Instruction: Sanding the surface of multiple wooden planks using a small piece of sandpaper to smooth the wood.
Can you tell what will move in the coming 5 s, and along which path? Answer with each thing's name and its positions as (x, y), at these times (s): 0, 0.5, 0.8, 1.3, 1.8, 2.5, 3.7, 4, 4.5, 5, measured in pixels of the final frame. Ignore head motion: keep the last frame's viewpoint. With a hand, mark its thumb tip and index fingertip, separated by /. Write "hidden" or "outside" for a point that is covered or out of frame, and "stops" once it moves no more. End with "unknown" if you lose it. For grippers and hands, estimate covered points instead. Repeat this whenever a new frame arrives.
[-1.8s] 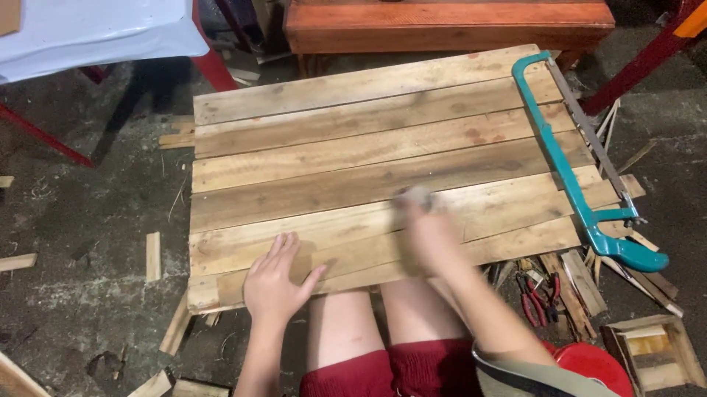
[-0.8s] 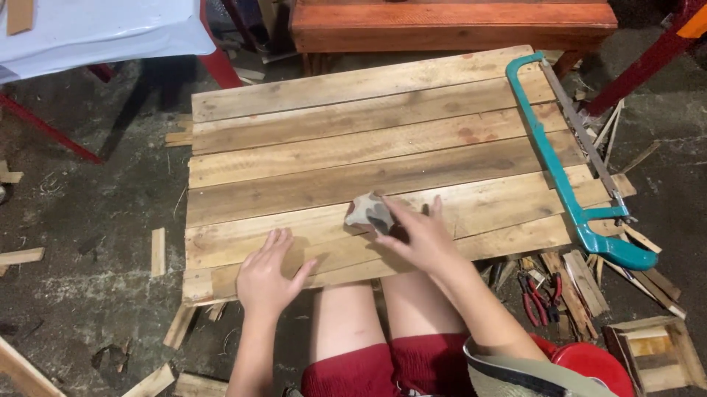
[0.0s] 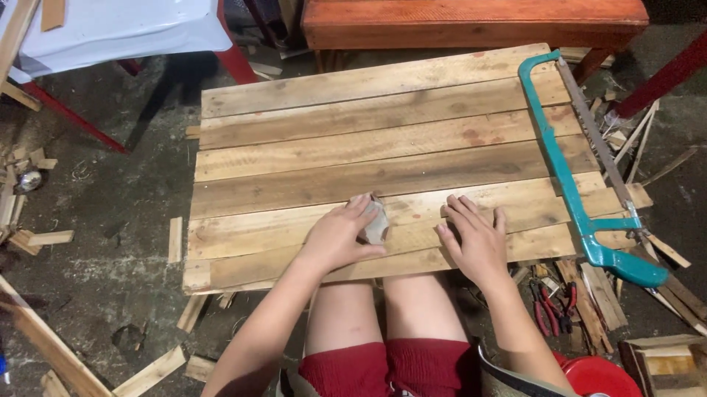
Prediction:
small folded piece of sandpaper: (373, 221) (317, 189) (259, 214) (296, 225) (246, 231) (298, 217) (345, 222) (284, 224) (389, 208) (404, 203)
left hand: (380, 252)/(376, 209) (318, 191)/(322, 182) (258, 230)/(272, 211) (298, 254)/(313, 228) (259, 253)/(269, 247) (303, 234)/(315, 217) (344, 234)/(348, 227) (295, 242)/(299, 238) (394, 221)/(402, 213) (414, 223)/(421, 210)
right hand: (439, 227)/(443, 210) (437, 226)/(441, 211) (438, 227)/(441, 212) (441, 225)/(443, 211) (454, 227)/(451, 217) (454, 219)/(447, 210) (448, 220)/(445, 211) (443, 224)/(446, 210) (438, 228)/(447, 209) (436, 228)/(445, 208)

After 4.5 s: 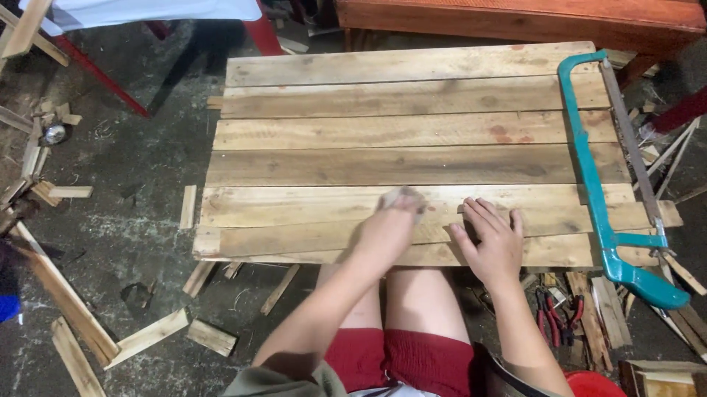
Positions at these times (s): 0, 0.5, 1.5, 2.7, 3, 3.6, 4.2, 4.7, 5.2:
small folded piece of sandpaper: (402, 200) (418, 196) (357, 200) (343, 206) (327, 174) (305, 128) (267, 137) (355, 146) (260, 134)
left hand: (406, 213)/(415, 206) (426, 217)/(435, 205) (366, 216)/(381, 202) (329, 219)/(355, 206) (256, 154)/(252, 156) (315, 146)/(322, 139) (282, 152)/(285, 143) (355, 167)/(367, 154) (272, 154)/(277, 137)
right hand: (450, 225)/(461, 207) (448, 225)/(460, 206) (442, 225)/(454, 208) (504, 244)/(545, 219) (504, 242)/(543, 219) (493, 234)/(507, 218) (467, 221)/(487, 200) stops

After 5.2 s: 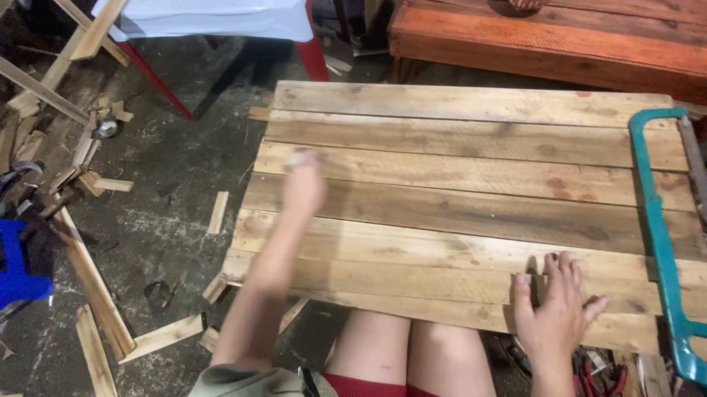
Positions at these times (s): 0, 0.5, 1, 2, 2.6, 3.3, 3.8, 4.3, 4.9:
small folded piece of sandpaper: (303, 159) (265, 159) (266, 156) (313, 174) (305, 164) (268, 160) (280, 162) (356, 170) (416, 190)
left hand: (311, 181)/(318, 163) (277, 176)/(280, 157) (275, 174)/(287, 161) (310, 191)/(325, 176) (296, 177)/(311, 162) (273, 180)/(284, 166) (284, 179)/(289, 164) (359, 187)/(369, 175) (422, 209)/(427, 196)

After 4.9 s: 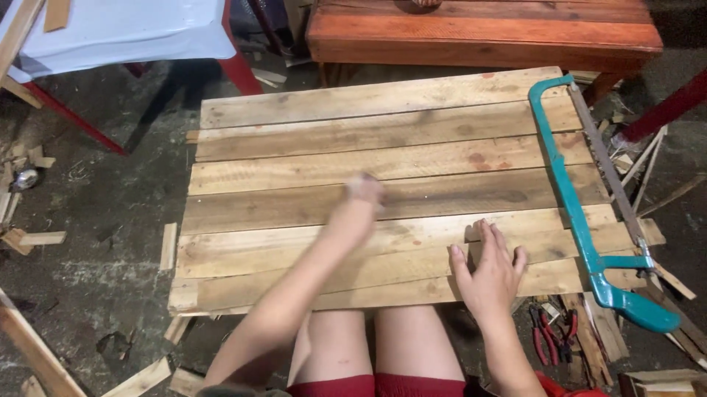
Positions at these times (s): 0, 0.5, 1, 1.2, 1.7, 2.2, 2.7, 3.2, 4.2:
small folded piece of sandpaper: (363, 185) (287, 199) (379, 231) (415, 233) (389, 229) (379, 237) (427, 226) (375, 234) (420, 227)
left hand: (373, 202)/(375, 189) (291, 224)/(306, 205) (375, 256)/(393, 239) (404, 255)/(430, 238) (389, 247)/(401, 238) (378, 255)/(390, 246) (423, 243)/(439, 229) (384, 248)/(384, 248) (423, 235)/(416, 239)

